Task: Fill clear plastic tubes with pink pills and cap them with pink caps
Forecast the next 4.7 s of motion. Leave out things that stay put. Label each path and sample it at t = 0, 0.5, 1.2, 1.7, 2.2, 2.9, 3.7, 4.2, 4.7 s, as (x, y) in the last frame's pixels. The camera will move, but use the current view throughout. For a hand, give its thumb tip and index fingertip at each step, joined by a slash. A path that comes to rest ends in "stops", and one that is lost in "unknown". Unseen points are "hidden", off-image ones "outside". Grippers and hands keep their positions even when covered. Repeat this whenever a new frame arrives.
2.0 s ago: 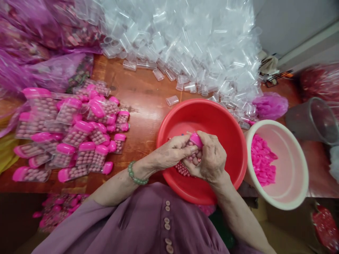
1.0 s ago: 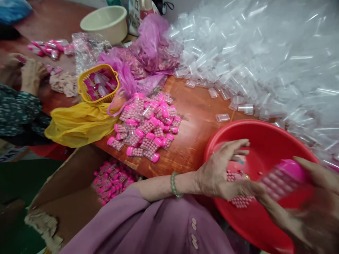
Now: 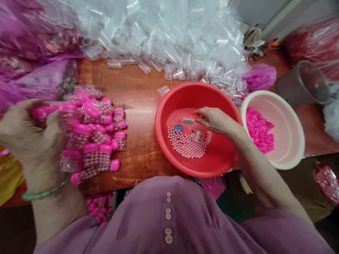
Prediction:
red plastic basin: (199, 129) (199, 129) (200, 125) (200, 124) (200, 119) (199, 129) stops
clear plastic tube: (198, 133) (198, 136) (198, 130) (204, 130) (189, 150) (194, 137) (200, 135) (199, 138) (201, 139)
right hand: (195, 120)/(192, 115) (198, 141)/(196, 136) (198, 132)/(193, 127) (202, 132)/(202, 129) (189, 157)/(185, 153) (198, 136)/(189, 138) (205, 148)/(201, 132) (205, 147)/(205, 141) (206, 147)/(210, 143)

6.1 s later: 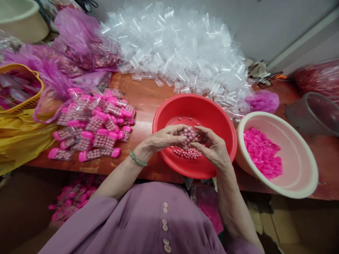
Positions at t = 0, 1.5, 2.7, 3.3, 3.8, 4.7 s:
clear plastic tube: (189, 135) (193, 130) (180, 128) (192, 140) (186, 135) (182, 131)
pink cap: hidden hidden (191, 132) (204, 134) (193, 131) (190, 122)
left hand: (191, 139)/(193, 136) (202, 139)/(198, 128) (194, 132)/(191, 130) (199, 144)/(198, 143) (198, 141)/(193, 143) (194, 141)/(191, 136)

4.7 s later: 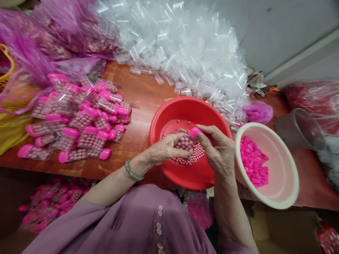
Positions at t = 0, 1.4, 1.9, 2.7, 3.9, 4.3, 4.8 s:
red plastic basin: (191, 143) (191, 143) (191, 143) (191, 143) (191, 143) (193, 138) (194, 135)
clear plastic tube: (185, 143) (184, 143) (186, 142) (175, 144) (84, 103) stops
pink cap: (195, 133) (188, 135) (189, 137) (178, 140) (96, 101) stops
clear plastic tube: hidden hidden hidden hidden hidden (192, 119) (200, 139)
left hand: (196, 154)/(193, 146) (198, 142)/(190, 150) (200, 138)/(190, 149) (181, 125)/(181, 144) (141, 119)/(133, 102) (169, 136)/(168, 121) (171, 144)/(169, 124)
right hand: (196, 135)/(195, 127) (176, 152)/(187, 125) (177, 148)/(187, 125) (173, 152)/(183, 124) (186, 81)/(187, 70) (185, 123)/(191, 116) (197, 139)/(199, 136)

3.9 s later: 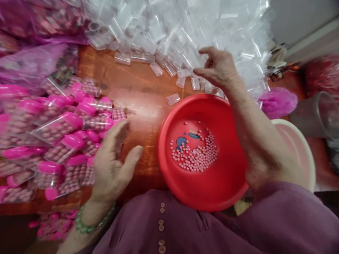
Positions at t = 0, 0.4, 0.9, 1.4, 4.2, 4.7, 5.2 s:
red plastic basin: (207, 152) (206, 151) (209, 149) (215, 145) (202, 154) stops
clear plastic tube: hidden (204, 124) (213, 147) (196, 173) (212, 163) (203, 158) (193, 152)
pink cap: hidden hidden hidden hidden (317, 163) (220, 171) (210, 166)
left hand: (141, 146)/(126, 120) (182, 161)/(177, 137) (187, 179)/(182, 149) (202, 180)/(189, 143) (212, 184)/(225, 155) (220, 177)/(210, 150) (209, 170)/(200, 144)
right hand: (194, 72)/(196, 53) (196, 130)/(202, 121) (209, 146)/(211, 142) (193, 167)/(201, 170) (304, 162)/(302, 159) (220, 174)/(214, 164) (217, 175)/(212, 164)

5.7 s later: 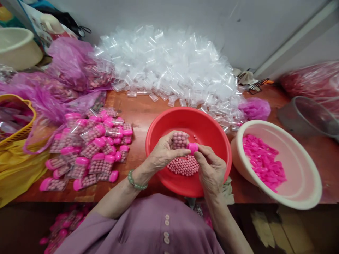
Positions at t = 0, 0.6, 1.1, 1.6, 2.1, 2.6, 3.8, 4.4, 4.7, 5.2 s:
clear plastic tube: (180, 140) (184, 146) (184, 149) (179, 147) (176, 146) (176, 147) (179, 152) (177, 158) (177, 157) (180, 156)
pink cap: (193, 148) (194, 150) (192, 141) (189, 144) (183, 141) (182, 141) (183, 145) (181, 151) (180, 150) (183, 150)
left hand: (193, 151)/(186, 138) (194, 151)/(194, 145) (196, 155)/(191, 155) (191, 151)/(187, 153) (189, 150)/(182, 153) (188, 151)/(181, 154) (191, 155)/(184, 158) (187, 158)/(184, 165) (185, 155)/(183, 167) (189, 153)/(186, 166)
right hand: (192, 153)/(194, 145) (193, 153)/(193, 147) (197, 143)/(192, 135) (193, 145)/(186, 138) (185, 142)/(179, 136) (184, 143)/(178, 137) (186, 147)/(183, 140) (172, 169)/(180, 142) (172, 166)/(178, 142) (175, 164)/(179, 142)

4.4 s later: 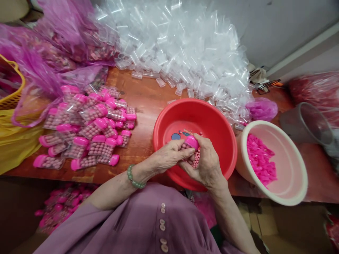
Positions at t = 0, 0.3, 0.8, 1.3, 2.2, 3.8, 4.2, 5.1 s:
clear plastic tube: (172, 102) (172, 102) (172, 102) (172, 102) (172, 102) (172, 102) (172, 102) (163, 92)
left hand: (201, 150)/(194, 157) (200, 147)/(193, 158) (204, 145)/(195, 158) (202, 148)/(194, 151) (198, 143)/(191, 150) (106, 97)/(117, 108) (104, 83)/(101, 78) (172, 95)/(170, 88)
right hand: (178, 159)/(193, 133) (179, 156)/(191, 133) (182, 154)/(192, 133) (195, 143)/(193, 133) (177, 153)/(189, 130) (166, 144)/(162, 125) (185, 137)/(183, 131) (206, 134)/(205, 132)

